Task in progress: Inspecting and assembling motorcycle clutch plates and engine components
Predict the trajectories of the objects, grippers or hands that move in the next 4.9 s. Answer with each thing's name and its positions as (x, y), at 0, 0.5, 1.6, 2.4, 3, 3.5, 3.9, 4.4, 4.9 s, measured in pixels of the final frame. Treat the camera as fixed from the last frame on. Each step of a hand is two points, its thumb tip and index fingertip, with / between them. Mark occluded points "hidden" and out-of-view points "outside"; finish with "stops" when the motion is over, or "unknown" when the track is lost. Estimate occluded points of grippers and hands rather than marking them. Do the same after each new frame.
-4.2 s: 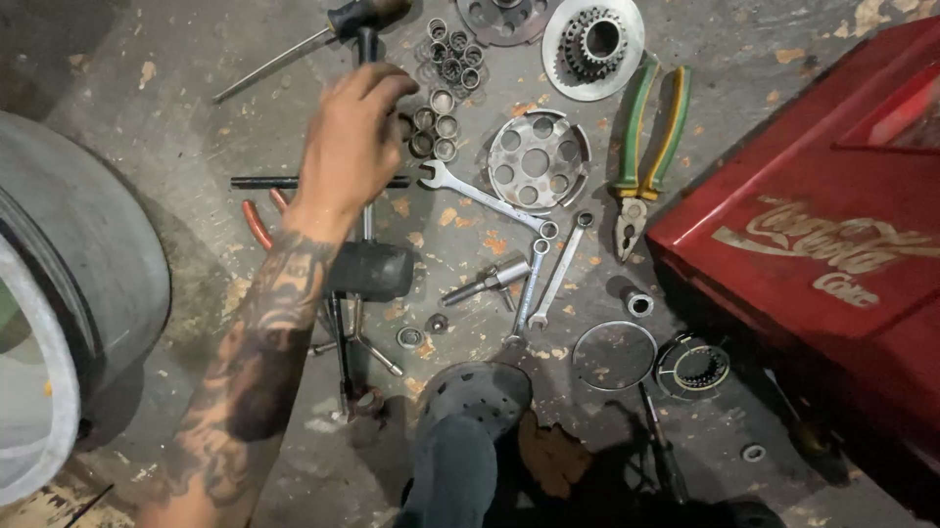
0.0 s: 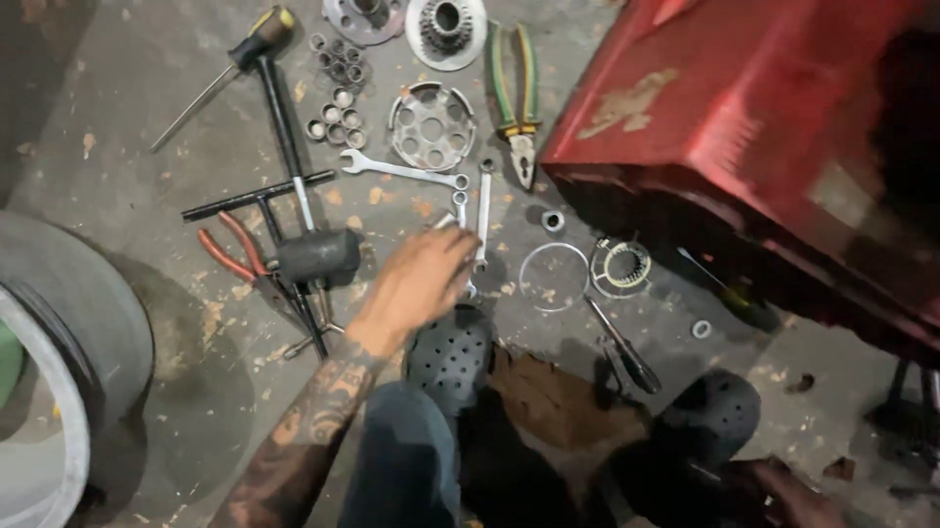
large thin metal retaining ring: (554, 277) (554, 277) (554, 277) (554, 277) (556, 287) (540, 296) (551, 316) outside hidden
red-handled flat hand tool: hidden (722, 507) outside outside outside outside outside outside outside
left hand: (467, 270)/(473, 243) (476, 402)/(483, 385) (556, 336)/(569, 327) (531, 291)/(555, 258) (535, 298)/(549, 232) (526, 298)/(541, 235) (544, 313)/(541, 254) (848, 475)/(787, 361) outside
right hand: (766, 467)/(744, 469) outside/(759, 513) outside outside outside outside outside outside outside

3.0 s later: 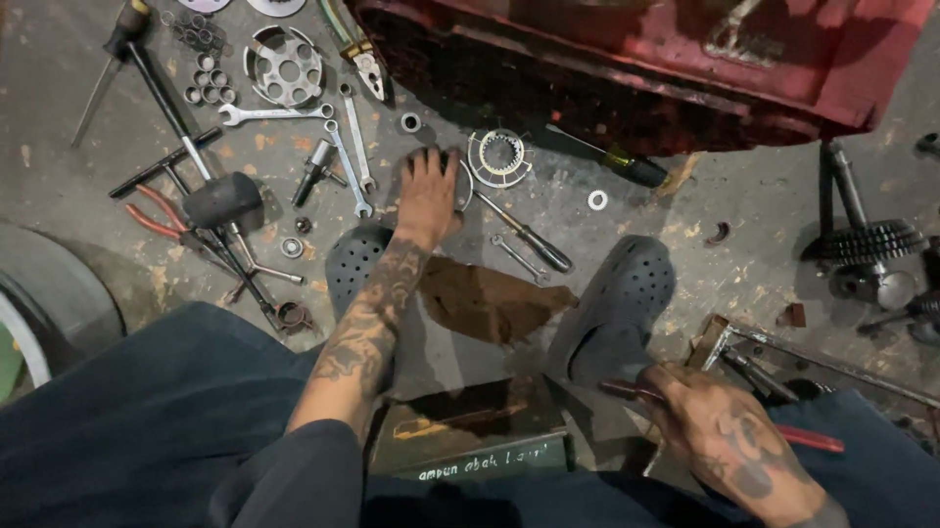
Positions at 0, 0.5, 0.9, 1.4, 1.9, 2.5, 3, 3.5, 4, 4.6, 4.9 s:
large thin metal retaining ring: (445, 183) (441, 202) (451, 217) (607, 210) hidden (611, 200) (439, 238) hidden hidden hidden (403, 351)
red-handled flat hand tool: (720, 417) (729, 425) (739, 435) (900, 475) (929, 266) (753, 361) (741, 231) (579, 320) (556, 353) (533, 371) (585, 346)
left hand: (455, 219)/(449, 147) (451, 224)/(451, 158) (468, 234)/(452, 176) (606, 202)/(570, 137) (726, 301)/(662, 295) (491, 94)/outside (303, 9)/outside (190, 53)/outside (160, 65)/outside (166, 83)/outside (324, 95)/(543, 83)
right hand: (656, 416)/(644, 382) (664, 429)/(651, 398) (670, 436)/(661, 399) (742, 435)/(742, 397) outside/(911, 201) (634, 356)/(622, 292) (715, 280)/(637, 170) (568, 312)/(542, 267) (548, 332)/(512, 284) (508, 358)/(488, 325) (518, 356)/(467, 334)

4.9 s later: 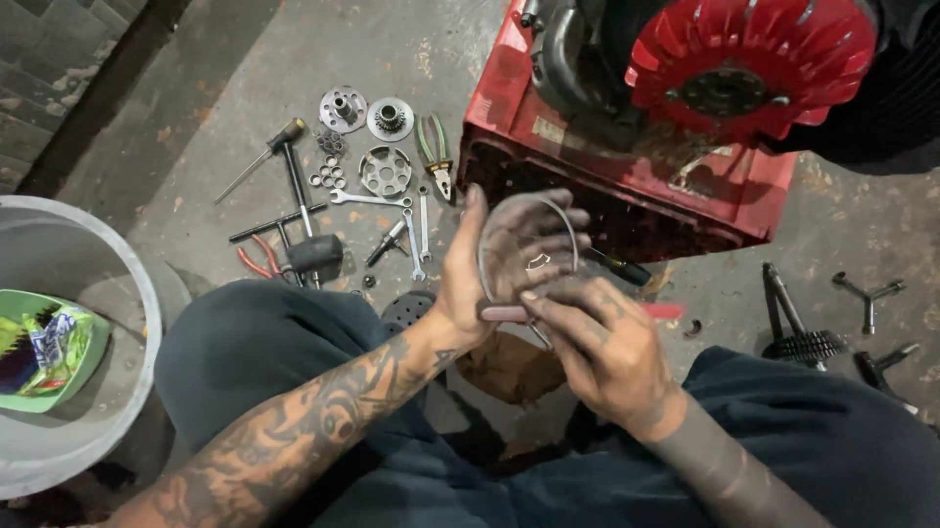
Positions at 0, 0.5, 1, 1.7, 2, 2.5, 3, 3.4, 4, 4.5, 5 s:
large thin metal retaining ring: (527, 254) (551, 301) (528, 264) (539, 240) (536, 239) (496, 241) (525, 270) (541, 309) (538, 292) (494, 247) (514, 257)
red-handled flat hand tool: (580, 312) (634, 259) (660, 260) (668, 258) (671, 261) (575, 312) (578, 317) (609, 289) (658, 272) (640, 270) (618, 292)
left hand: (472, 189)/(565, 197) (519, 215)/(595, 247) (489, 229)/(554, 187) (489, 245)/(532, 157) (492, 244)/(527, 153) (470, 226)/(492, 165) (495, 217)/(543, 206) (523, 224)/(585, 240) (513, 260)/(569, 213) (454, 216)/(490, 179) (475, 198)/(521, 227)
right hand: (545, 324)/(524, 298) (587, 255)/(580, 235) (612, 248)/(605, 228) (660, 260)/(658, 233) (656, 263)/(656, 237) (562, 318)/(556, 294) (548, 326)/(542, 301) (576, 285)/(570, 263) (613, 258)/(607, 240) (613, 277)/(605, 250) (571, 287)/(590, 296)

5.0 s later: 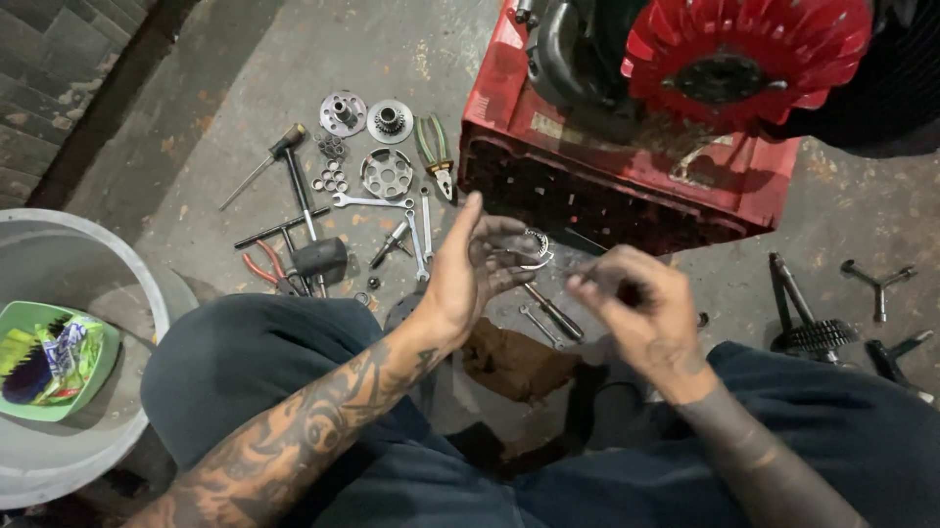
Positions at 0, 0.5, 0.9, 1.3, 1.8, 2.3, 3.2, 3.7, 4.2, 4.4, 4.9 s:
large thin metal retaining ring: (514, 257) (538, 245) (521, 259) (492, 238) (488, 237) (488, 241) (514, 273) (525, 292) (514, 294) (512, 288) (502, 262)
red-handled flat hand tool: (620, 290) (613, 300) (589, 324) (611, 291) (584, 313) (579, 311) (649, 269) (621, 266) (584, 286) (566, 304) (574, 339)
left hand: (473, 198)/(520, 225) (446, 191)/(542, 194) (448, 193)/(546, 180) (428, 186)/(516, 160) (432, 189)/(511, 158) (433, 194)/(518, 166) (477, 214)/(559, 214) (496, 236)/(561, 241) (508, 232)/(559, 227) (499, 230)/(556, 217) (471, 214)/(525, 194)
right hand: (571, 286)/(591, 294) (587, 282)/(576, 288) (563, 301)/(551, 309) (600, 278)/(568, 260) (562, 311)/(541, 285) (557, 306)/(542, 279) (605, 270)/(602, 241) (597, 263)/(587, 230) (555, 279)/(552, 256) (533, 298)/(526, 276) (526, 335)/(522, 310)

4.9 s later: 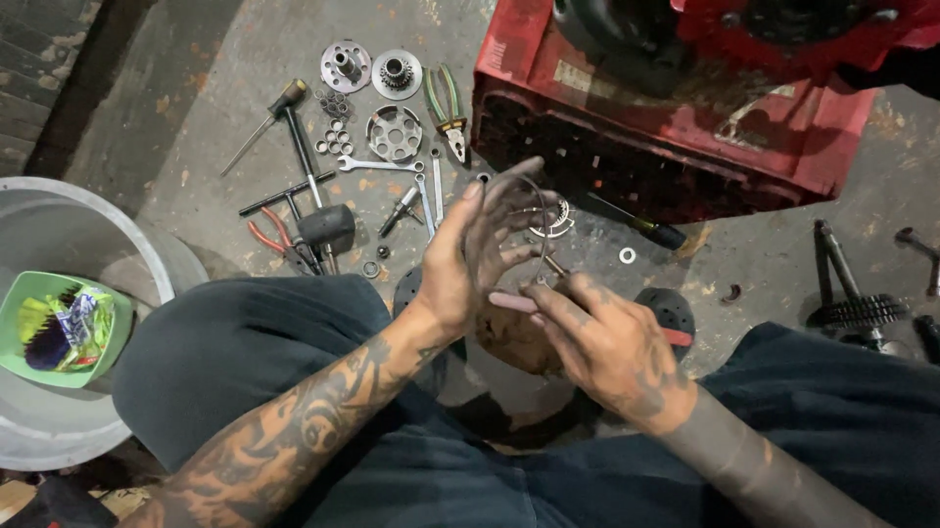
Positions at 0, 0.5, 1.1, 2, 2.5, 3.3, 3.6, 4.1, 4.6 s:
large thin metal retaining ring: (511, 236) (487, 219) (492, 225) (534, 276) (500, 246) (481, 231) (484, 238) (499, 274) (488, 271)
red-handled flat hand tool: (590, 320) (593, 321) (605, 301) (637, 249) (566, 305) (608, 286) (623, 272) (606, 234) (549, 264)
left hand: (474, 183)/(537, 158) (434, 167)/(507, 131) (433, 170)/(524, 144) (506, 205)/(573, 226) (466, 182)/(530, 173) (432, 175)/(508, 149) (434, 176)/(519, 158) (455, 202)/(542, 214) (460, 199)/(537, 204)
right hand: (537, 316)/(533, 288) (543, 315)/(534, 290) (573, 290)/(552, 262) (597, 238)/(586, 196) (525, 310)/(506, 270) (570, 286)/(548, 255) (580, 273)/(563, 240) (569, 231)/(556, 197) (514, 261)/(495, 222)

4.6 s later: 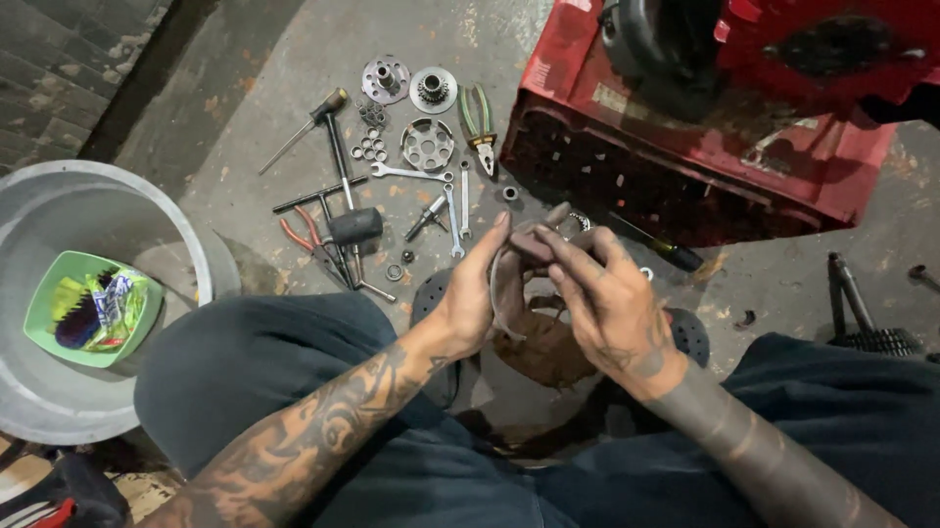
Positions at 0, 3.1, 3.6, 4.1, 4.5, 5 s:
large thin metal retaining ring: (521, 282) (388, 114) (389, 120) (395, 96) stops
red-handled flat hand tool: (585, 279) hidden hidden hidden (686, 388) (654, 389)
left hand: (501, 209)/(572, 220) (365, 134)/(357, 113) (367, 139)/(357, 122) (410, 134)/(405, 120) (548, 257)/(569, 227) (570, 255)/(570, 252)

